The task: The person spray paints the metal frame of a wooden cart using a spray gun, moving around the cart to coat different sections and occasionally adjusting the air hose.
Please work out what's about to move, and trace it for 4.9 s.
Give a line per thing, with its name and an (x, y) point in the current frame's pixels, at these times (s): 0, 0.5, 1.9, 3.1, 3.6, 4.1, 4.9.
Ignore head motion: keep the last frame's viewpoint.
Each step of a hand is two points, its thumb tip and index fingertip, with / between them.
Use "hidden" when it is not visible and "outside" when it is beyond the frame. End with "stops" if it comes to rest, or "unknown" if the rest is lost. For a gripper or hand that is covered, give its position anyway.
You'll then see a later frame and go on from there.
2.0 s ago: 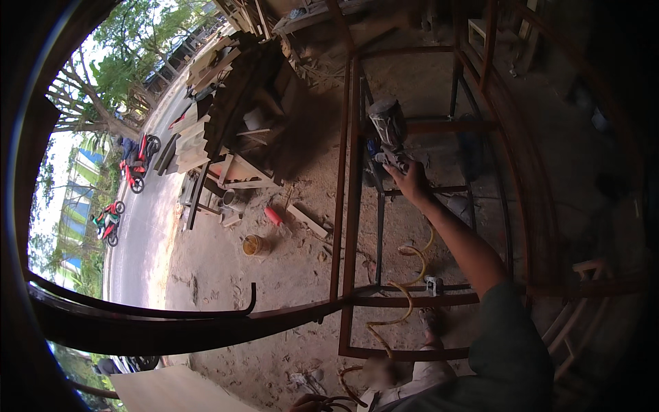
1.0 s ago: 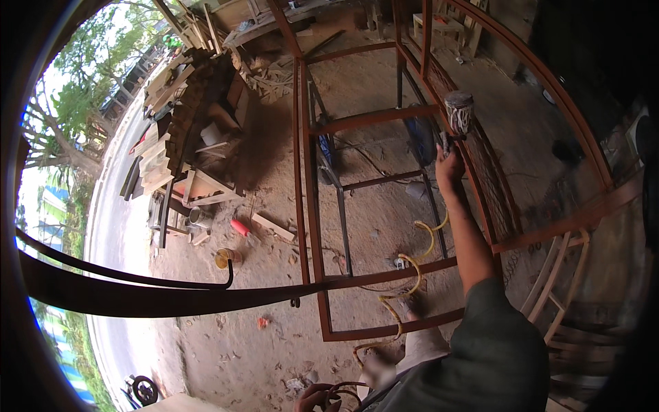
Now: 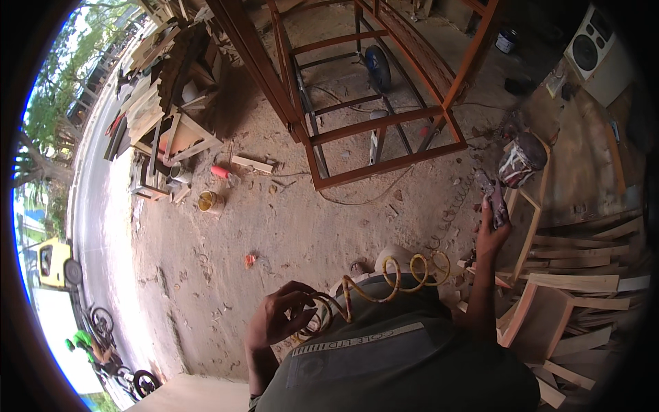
paint spray gun with cup: (509, 179) (537, 204) (371, 238) (280, 217) (279, 217) (279, 193) (277, 183)
yellow coiled air hose: (371, 294) (415, 312) (253, 331) (168, 201) (164, 190) (164, 187) (170, 189)
left hand: (312, 314)/(313, 301) (382, 326)/(382, 316) (231, 341)/(232, 334) (157, 197)/(160, 191) (148, 183)/(151, 178) (150, 179)/(152, 176) (151, 185)/(154, 180)
right hand: (486, 201)/(489, 192) (519, 222)/(523, 211) (351, 258)/(359, 248) (262, 219)/(275, 215) (263, 210)/(272, 213) (261, 194)/(270, 193) (261, 185)/(270, 185)

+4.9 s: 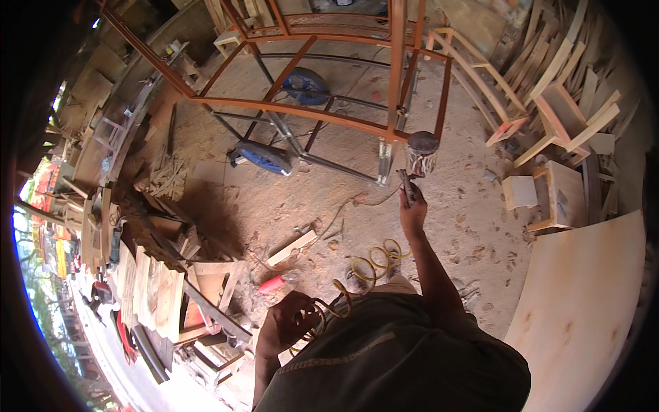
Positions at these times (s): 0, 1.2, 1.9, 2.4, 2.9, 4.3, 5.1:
paint spray gun with cup: (415, 171) (395, 198) (399, 185) (385, 196) (389, 203) (323, 144) (296, 146)
yellow coiled air hose: (350, 285) (355, 285) (345, 281) (341, 280) (346, 283) (311, 262) (310, 262)
left hand: (317, 317)/(311, 308) (324, 338)/(320, 331) (314, 336)/(312, 325) (314, 339)/(311, 330) (318, 335)/(316, 328) (301, 327)/(299, 323) (309, 331)/(308, 328)
right hand: (402, 190)/(408, 183) (384, 211)/(388, 206) (378, 202)/(385, 194) (372, 207)/(376, 203) (377, 211)/(382, 210) (313, 163)/(317, 158) (290, 164)/(293, 158)

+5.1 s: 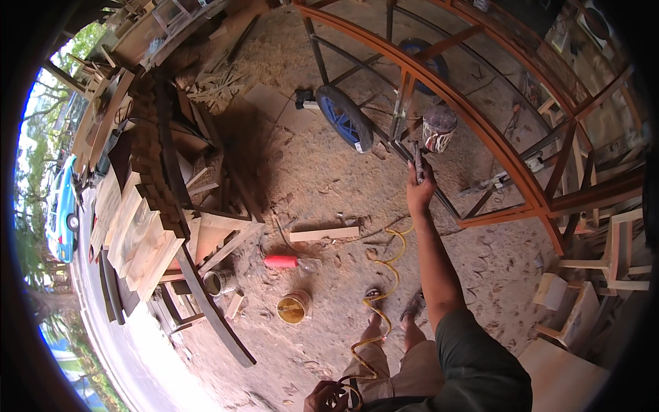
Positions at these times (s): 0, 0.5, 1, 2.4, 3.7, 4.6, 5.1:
paint spray gun with cup: (430, 144) (415, 164) (426, 136) (465, 280) (543, 379) (551, 378) (554, 382)
yellow coiled air hose: (377, 309) (376, 311) (374, 308) (391, 372) (424, 377) (420, 369) (429, 377)
left hand: (344, 397)/(343, 392) (338, 388)/(338, 384) (334, 380)/(334, 375) (340, 381)/(337, 374) (367, 375)/(362, 364) (383, 360)/(388, 349) (394, 368)/(400, 355)
right hand: (410, 163)/(418, 158) (402, 180)/(408, 175) (409, 156)/(416, 149) (448, 319)/(454, 300) (509, 401)/(526, 386) (515, 400)/(528, 385) (520, 404)/(530, 390)

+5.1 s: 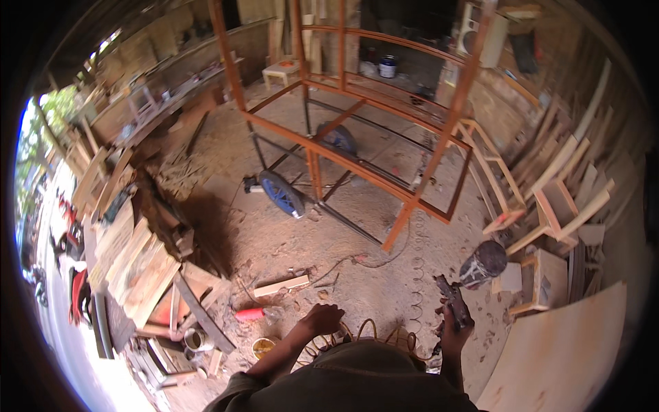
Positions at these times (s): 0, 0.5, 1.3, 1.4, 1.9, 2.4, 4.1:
paint spray gun with cup: (465, 282) (506, 278) (554, 214) (556, 202) (542, 150) (512, 106) (409, 36)
yellow coiled air hose: (369, 330) (436, 319) (509, 255) (513, 242) (510, 200) (501, 155) (404, 82)
left hand: (335, 324)/(339, 317) (406, 315)/(408, 309) (496, 251)/(493, 248) (502, 238)/(498, 235) (502, 205)/(497, 203) (504, 157)/(498, 158) (389, 82)/(391, 92)
right hand: (446, 310)/(449, 298) (495, 300)/(502, 287) (549, 229)/(548, 223) (552, 216)/(551, 213) (542, 161)/(540, 159) (515, 116)/(512, 113) (413, 41)/(410, 40)

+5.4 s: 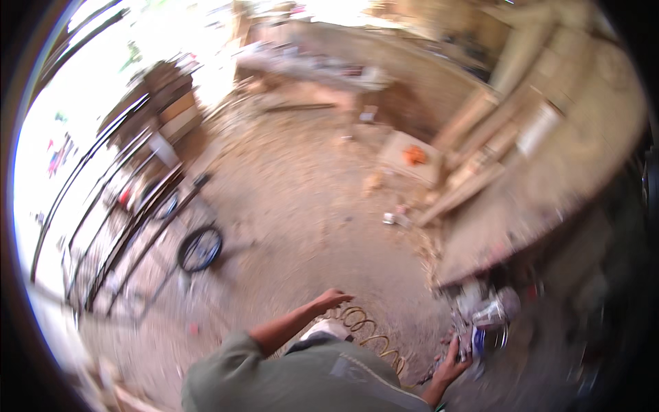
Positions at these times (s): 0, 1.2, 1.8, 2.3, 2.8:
paint spray gun with cup: (478, 321) (313, 389) outside outside outside
yellow coiled air hose: (366, 330) (394, 384) outside outside outside
left hand: (350, 295)/(345, 300) (409, 411)/(412, 406) unknown
right hand: (455, 336)/(460, 327) (344, 383)/(335, 383) outside outside outside

